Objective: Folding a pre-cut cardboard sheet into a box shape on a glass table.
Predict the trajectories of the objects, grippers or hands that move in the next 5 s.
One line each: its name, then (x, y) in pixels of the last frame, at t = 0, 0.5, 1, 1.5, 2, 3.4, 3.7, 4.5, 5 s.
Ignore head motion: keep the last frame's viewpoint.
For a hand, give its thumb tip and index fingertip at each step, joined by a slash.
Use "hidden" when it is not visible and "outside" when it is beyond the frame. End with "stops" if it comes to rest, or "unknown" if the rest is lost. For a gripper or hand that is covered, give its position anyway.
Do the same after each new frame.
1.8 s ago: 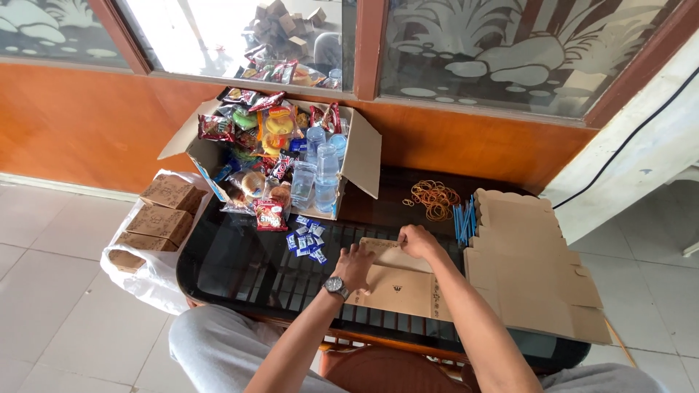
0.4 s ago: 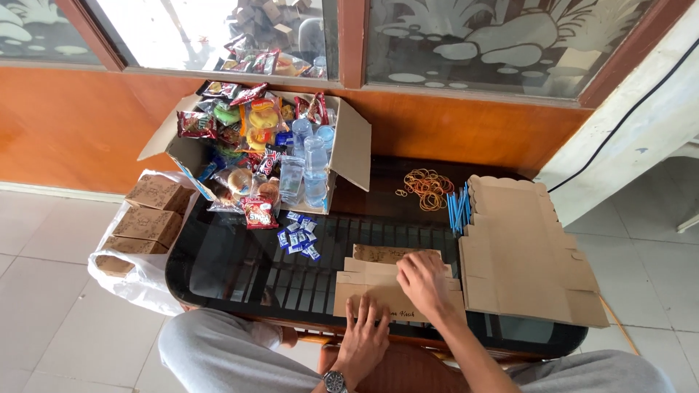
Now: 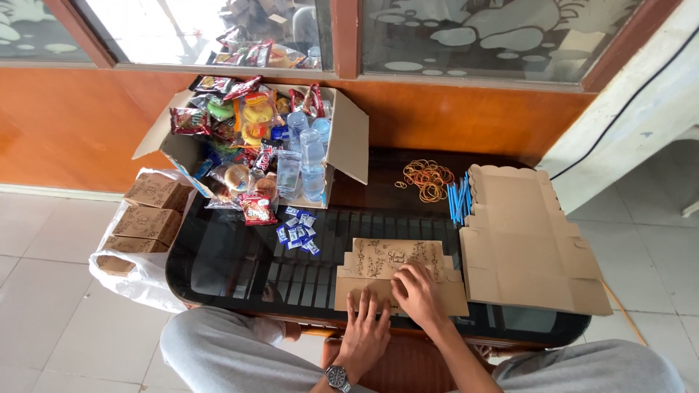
left hand: (388, 324)/(388, 301) (394, 280)/(390, 263) (394, 268)/(389, 245) (393, 274)/(392, 246) (395, 271)/(389, 245) (417, 259)/(413, 241) (399, 258)/(394, 240) (395, 275)/(381, 240) (388, 263)/(379, 240)
right hand: (394, 281)/(397, 280) (395, 282)/(397, 279) (398, 280)/(398, 280) (372, 260)/(382, 242) (393, 257)/(404, 241) (410, 265)/(424, 240) (410, 262)/(424, 240) (369, 259)/(378, 239) (391, 264)/(402, 242)

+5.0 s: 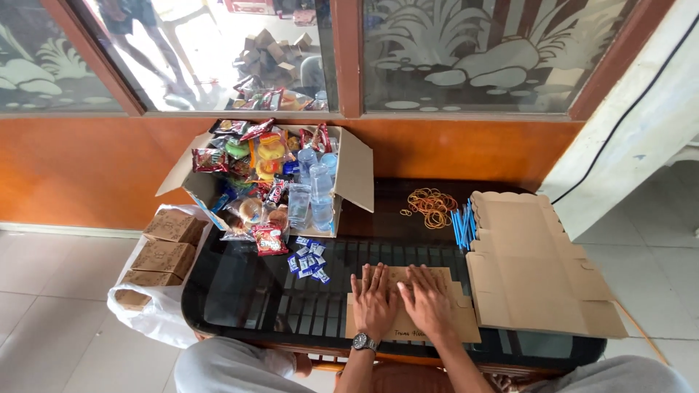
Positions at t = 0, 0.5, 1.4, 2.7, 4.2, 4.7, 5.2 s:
pre-cut brown cardboard box sheet: (411, 305) (411, 305) (409, 303) (405, 282) (404, 290) stops
left hand: (395, 288)/(386, 266) (392, 286)/(374, 264) (414, 330)/(408, 299) (416, 339)/(411, 311) (396, 281)/(388, 256) stops
right hand: (398, 289)/(408, 268) (404, 297)/(431, 268) (417, 270)/(412, 266) (410, 302)/(399, 283) (387, 278)/(395, 259) (382, 273)/(389, 256) (408, 273)/(414, 256)

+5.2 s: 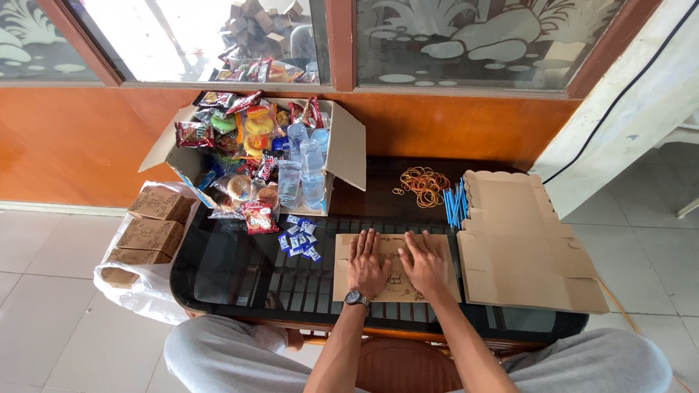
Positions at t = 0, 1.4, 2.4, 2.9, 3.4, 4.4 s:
left hand: (387, 259)/(378, 234) (396, 253)/(392, 236) (366, 256)/(352, 234) (367, 258)/(352, 233) (367, 257)/(351, 234) (339, 252)/(344, 244)
right hand: (399, 251)/(405, 234) (418, 248)/(425, 233) (382, 249)/(383, 236) (377, 252)/(381, 238) (403, 252)/(412, 238) (404, 283)/(400, 275)

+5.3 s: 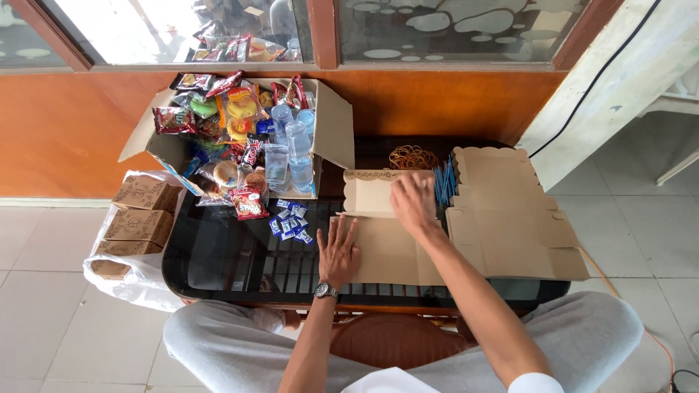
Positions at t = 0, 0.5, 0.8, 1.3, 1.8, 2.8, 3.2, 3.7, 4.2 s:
left hand: (353, 245)/(357, 219) (353, 246)/(356, 221) (355, 246)/(356, 222) (367, 250)/(368, 236) (402, 272)/(406, 255) (407, 278)/(408, 266) (399, 281)/(397, 248) (403, 278)/(407, 262) (407, 279)/(409, 260)
right hand: (395, 191)/(394, 188) (378, 208)/(385, 192) (386, 215)/(386, 201) (380, 235)/(381, 219) (432, 260)/(439, 256) (427, 276)/(424, 272) (416, 276)/(420, 270) (414, 277)/(415, 259) (414, 283)/(412, 274)

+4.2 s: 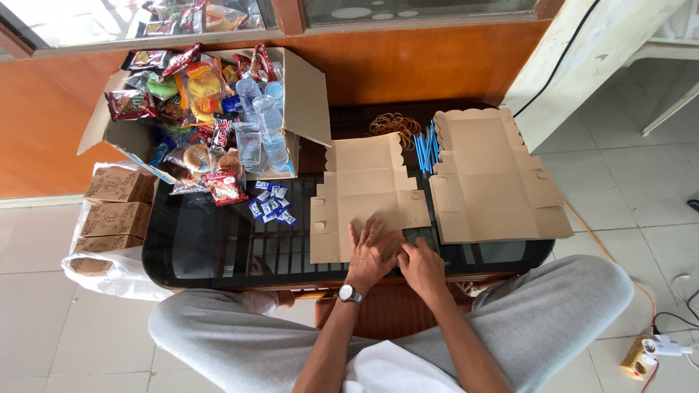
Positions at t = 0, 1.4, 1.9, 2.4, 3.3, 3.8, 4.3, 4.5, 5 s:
pre-cut brown cardboard box sheet: (367, 198) (364, 198) (364, 197) (364, 198) (363, 199) (363, 198) (364, 206) (362, 213) (364, 237)
left hand: (395, 252)/(396, 234) (395, 251)/(388, 229) (392, 252)/(387, 219) (396, 253)/(387, 226) (397, 252)/(387, 227) (396, 251)/(386, 227) (396, 243)/(394, 225) (396, 240)/(391, 226) (401, 252)/(395, 234)
right hand: (403, 256)/(401, 247) (401, 239)/(401, 224) (396, 244)/(396, 227) (394, 226)/(396, 207) (391, 216)/(394, 199) (403, 238)/(399, 223) (404, 251)/(403, 246) (403, 253)/(403, 249) (415, 242)/(424, 234)

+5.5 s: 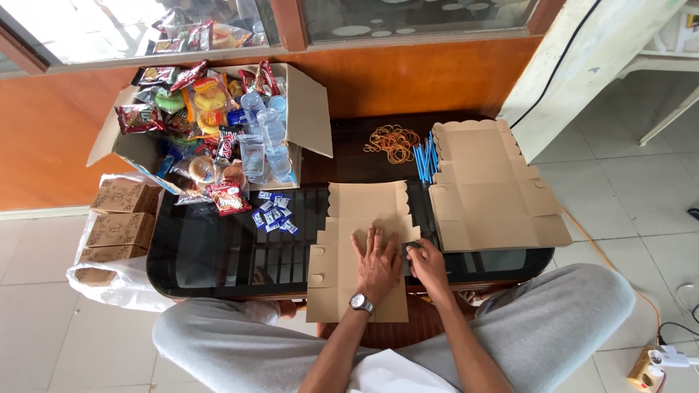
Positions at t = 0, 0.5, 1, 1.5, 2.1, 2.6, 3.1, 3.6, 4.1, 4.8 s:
pre-cut brown cardboard box sheet: (364, 249) (362, 249) (360, 249) (360, 251) (359, 249) (362, 235) (369, 221) stops
left hand: (400, 252)/(396, 237) (398, 256)/(385, 228) (397, 253)/(391, 234) (401, 256)/(390, 234) (396, 251)/(391, 233) (390, 233)/(393, 220) (345, 231)/(342, 220) (346, 273)/(322, 251) (346, 272)/(326, 251) (345, 272)/(319, 249)
right hand: (410, 246)/(419, 240) (400, 252)/(395, 236) (398, 243)/(397, 222) (394, 239)/(393, 222) (397, 255)/(398, 248) (382, 237)/(386, 218) (377, 237)/(382, 217) (349, 244)/(370, 219) (352, 246)/(367, 224) (348, 254)/(367, 222)

